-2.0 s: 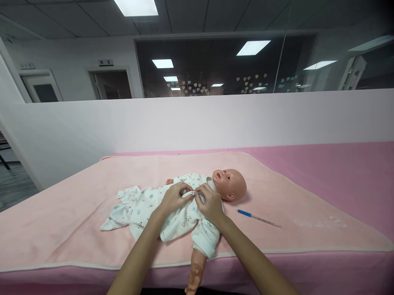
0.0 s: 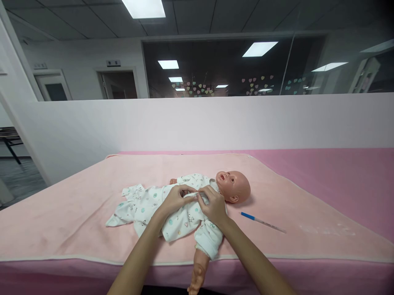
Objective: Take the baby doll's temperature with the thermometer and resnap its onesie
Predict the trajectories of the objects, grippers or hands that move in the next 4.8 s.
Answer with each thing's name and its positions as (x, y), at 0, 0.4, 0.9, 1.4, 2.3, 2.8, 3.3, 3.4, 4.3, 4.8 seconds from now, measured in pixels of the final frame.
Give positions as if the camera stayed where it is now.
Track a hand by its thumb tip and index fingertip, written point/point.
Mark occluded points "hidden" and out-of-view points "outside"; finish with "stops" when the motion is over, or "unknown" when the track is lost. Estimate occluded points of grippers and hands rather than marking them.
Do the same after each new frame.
left hand: (197, 197)/(198, 194) (197, 194)/(196, 193) (196, 195)/(197, 194) (193, 195)/(195, 196) (184, 203)/(183, 204) (182, 206)/(183, 204) (180, 209)/(182, 207) (179, 208)/(182, 208) (180, 201)/(182, 200) (175, 203)/(179, 199)
right hand: (200, 195)/(198, 195) (201, 194)/(198, 194) (200, 194)/(198, 194) (201, 193)/(197, 193) (189, 201)/(185, 196) (191, 201)/(189, 202) (190, 200)/(189, 201) (190, 200)/(189, 202) (191, 199)/(190, 200) (215, 208)/(209, 196)

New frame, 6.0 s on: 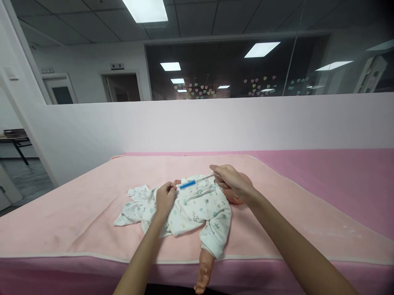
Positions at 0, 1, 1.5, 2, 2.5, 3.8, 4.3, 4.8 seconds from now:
glass thermometer with blue cap: (200, 180) (203, 183) (204, 193) (206, 178) (220, 170) (199, 192) (211, 182) (227, 174)
right hand: (212, 168)/(226, 176) (210, 170)/(220, 182) (211, 171)/(225, 182) (212, 167)/(225, 180) (211, 167)/(225, 182) stops

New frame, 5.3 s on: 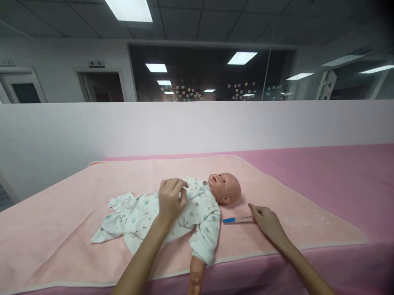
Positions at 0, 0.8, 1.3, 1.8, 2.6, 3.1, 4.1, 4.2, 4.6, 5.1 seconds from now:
left hand: (182, 187)/(187, 187) (202, 191)/(203, 190) (200, 189)/(201, 190) (198, 188)/(201, 188) (192, 196)/(194, 192) (190, 198)/(192, 196) (186, 198)/(188, 201) (187, 198)/(188, 202) (188, 199)/(190, 198) (189, 198)/(189, 193)
right hand: (248, 204)/(255, 220) (205, 187)/(198, 180) (206, 193)/(200, 183) (204, 189)/(202, 182) (207, 188)/(204, 186) (206, 191)/(200, 184) (192, 195)/(191, 193) stops

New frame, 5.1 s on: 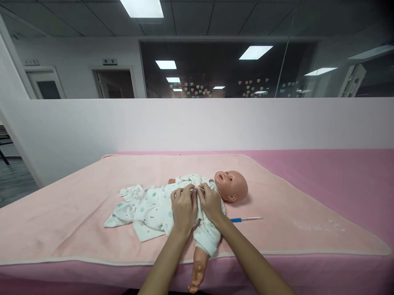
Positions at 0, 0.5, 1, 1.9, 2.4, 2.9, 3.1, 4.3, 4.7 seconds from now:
left hand: (195, 192)/(195, 188) (195, 192)/(195, 189) (186, 197)/(185, 193) (182, 200)/(182, 195) (181, 199)/(182, 197) (182, 200)/(183, 199) (182, 200)/(181, 201) (210, 193)/(210, 188) unknown
right hand: (198, 188)/(198, 190) (199, 190)/(197, 192) (203, 188)/(199, 189) (203, 187)/(199, 188) (203, 187)/(200, 188) (203, 187)/(199, 188) (202, 188)/(200, 188) (238, 198)/(230, 193) (268, 223)/(263, 221)

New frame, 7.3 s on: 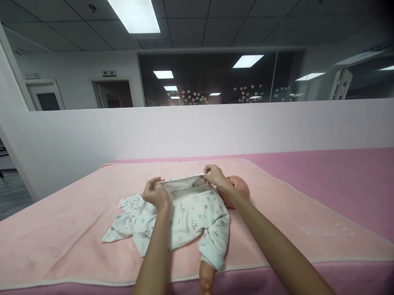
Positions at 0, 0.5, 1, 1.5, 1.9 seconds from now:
left hand: (159, 187)/(161, 178) (150, 185)/(153, 180) (213, 192)/(214, 184) (210, 189)/(213, 194) (210, 192)/(213, 193)
right hand: (204, 177)/(203, 175) (226, 188)/(220, 189) (244, 176)/(240, 175) (241, 178)/(234, 177) (242, 178)/(235, 179)

